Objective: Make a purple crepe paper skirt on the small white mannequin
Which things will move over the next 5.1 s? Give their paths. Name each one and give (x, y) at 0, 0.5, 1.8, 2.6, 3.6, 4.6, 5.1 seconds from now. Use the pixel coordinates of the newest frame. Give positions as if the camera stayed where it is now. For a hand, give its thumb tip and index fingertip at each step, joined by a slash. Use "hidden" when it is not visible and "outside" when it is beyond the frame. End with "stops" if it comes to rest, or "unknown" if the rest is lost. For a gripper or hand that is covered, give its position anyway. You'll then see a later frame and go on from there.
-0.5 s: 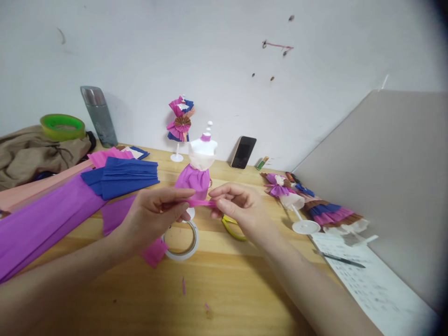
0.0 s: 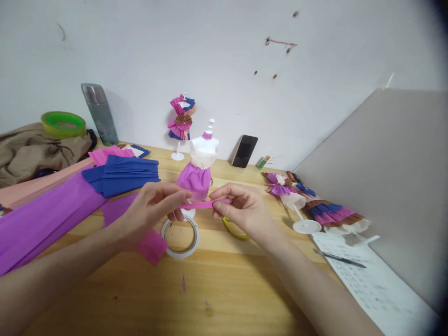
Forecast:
pink crepe paper strip: (200, 204) (203, 217) (206, 204) (202, 219) (200, 184) (200, 168) (198, 169)
left hand: (186, 200)/(190, 207) (198, 230)/(188, 236) (195, 221)/(195, 215) (187, 234)/(181, 238) (183, 191)/(183, 203) (186, 171)/(184, 178) (183, 170)/(184, 176)
right hand: (205, 211)/(207, 206) (198, 222)/(199, 219) (192, 226)/(195, 224) (189, 233)/(193, 216) (209, 189)/(217, 193) (205, 171)/(211, 174) (207, 173)/(212, 176)

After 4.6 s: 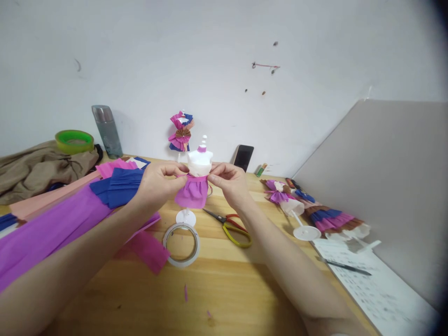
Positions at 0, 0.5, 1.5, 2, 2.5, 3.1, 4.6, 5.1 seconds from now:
left hand: (185, 182)/(184, 188) (182, 181)/(184, 187) (182, 186)/(184, 194) (182, 182)/(182, 192) (183, 180)/(182, 187) (188, 184)/(183, 185) (192, 178)/(188, 178) (194, 176)/(189, 178)

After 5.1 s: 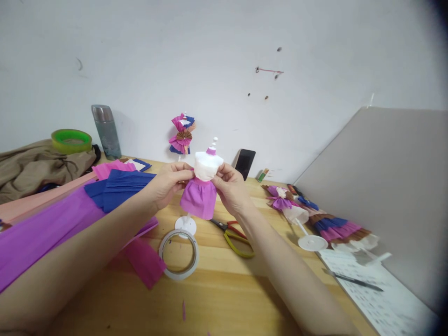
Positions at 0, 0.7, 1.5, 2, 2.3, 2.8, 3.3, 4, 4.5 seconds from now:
pink crepe paper strip: (202, 182) (204, 188) (203, 191) (204, 192) (204, 191) (206, 186) (194, 191) (195, 198) (200, 198)
small white mannequin with purple skirt: (203, 180) (205, 186) (206, 189) (206, 190) (206, 189) (206, 185) (191, 185) (192, 195) (194, 193)
left hand: (195, 179)/(190, 181) (197, 186)/(191, 186) (198, 189)/(197, 188) (202, 189)/(191, 183) (202, 189)/(195, 187) (207, 192)/(201, 181) (183, 191)/(191, 177) (183, 201)/(190, 188) (186, 201)/(193, 186)
right hand: (204, 180)/(208, 179) (200, 189)/(208, 191) (202, 200)/(201, 189) (205, 202)/(202, 190) (204, 201)/(200, 189) (203, 192)/(202, 188) (200, 203)/(205, 197) (201, 205)/(205, 216) (203, 211)/(208, 214)

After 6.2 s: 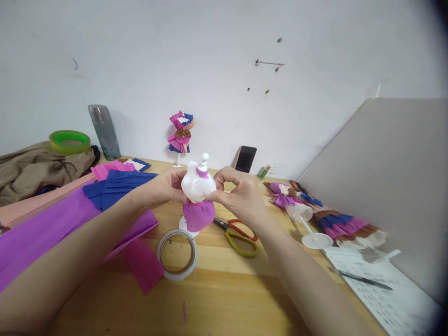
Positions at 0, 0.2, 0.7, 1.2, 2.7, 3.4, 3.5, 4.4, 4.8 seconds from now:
pink crepe paper strip: (201, 203) (199, 200) (196, 192) (197, 198) (203, 183) (203, 183) (203, 182) (201, 178) (199, 178)
small white mannequin with purple skirt: (197, 200) (198, 206) (191, 192) (194, 195) (204, 182) (204, 182) (204, 180) (203, 177) (201, 176)
left hand: (189, 206)/(197, 188) (188, 211)/(194, 192) (183, 199)/(188, 184) unknown
right hand: (196, 193)/(214, 200) (196, 197)/(216, 204) (211, 194)/(208, 203) (203, 199)/(197, 215) (197, 193)/(205, 188) (199, 192)/(200, 183) (199, 191)/(199, 182) (202, 184)/(200, 180) (202, 185)/(202, 181)

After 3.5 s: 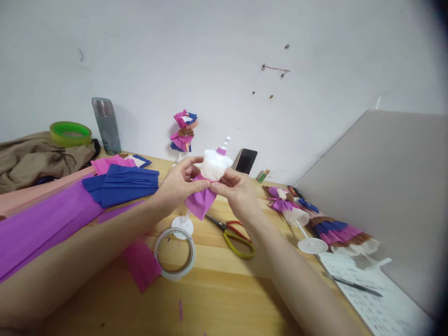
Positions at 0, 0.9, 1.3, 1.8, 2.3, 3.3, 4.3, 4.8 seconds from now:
pink crepe paper strip: (206, 181) (204, 177) (202, 177) (202, 178) (193, 188) (205, 182) (195, 264) (189, 314)
small white mannequin with purple skirt: (207, 180) (206, 176) (204, 175) (202, 176) (192, 184) (206, 179) (218, 218) (192, 278)
white tape roll: (175, 253) (175, 253) (175, 253) (175, 253) (175, 253) (175, 253) (188, 231) (192, 223)
left hand: (208, 186)/(201, 165) (207, 187)/(201, 171) (202, 181)/(201, 178) (196, 181)/(201, 173) (184, 183)/(195, 172) (202, 184)/(199, 180) (203, 228)/(202, 235) (182, 297)/(183, 291)
right hand: (202, 190)/(203, 182) (206, 183)/(203, 180) (206, 185)/(205, 181) (203, 188)/(205, 186) (192, 204)/(193, 172) (202, 207)/(192, 182) unknown

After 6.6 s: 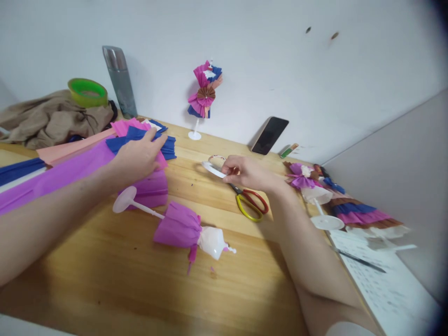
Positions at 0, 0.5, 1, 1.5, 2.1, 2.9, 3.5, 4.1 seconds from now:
white tape roll: (216, 169) (214, 172) (208, 166) (196, 159) (192, 169) (184, 181) (178, 195) (168, 199)
scissors with yellow and red handles: (246, 200) (246, 200) (246, 200) (246, 200) (241, 198) (258, 187) (245, 204) (240, 209)
pink crepe paper piece: (160, 160) (151, 150) (151, 150) hidden hidden hidden hidden hidden
left hand: (151, 161)/(160, 143) (197, 170)/(194, 176) (195, 157)/(192, 167) (187, 143)/(184, 147) (191, 148)/(190, 156) (197, 161)/(187, 160) (199, 175)/(193, 177) (201, 180)/(189, 181)
right hand: (220, 184)/(223, 182) (214, 190)/(221, 188) (209, 189)/(216, 186) (201, 182)/(205, 180) (236, 207)/(228, 194) (246, 194)/(243, 188) (238, 213)/(223, 190) (238, 208)/(221, 199)

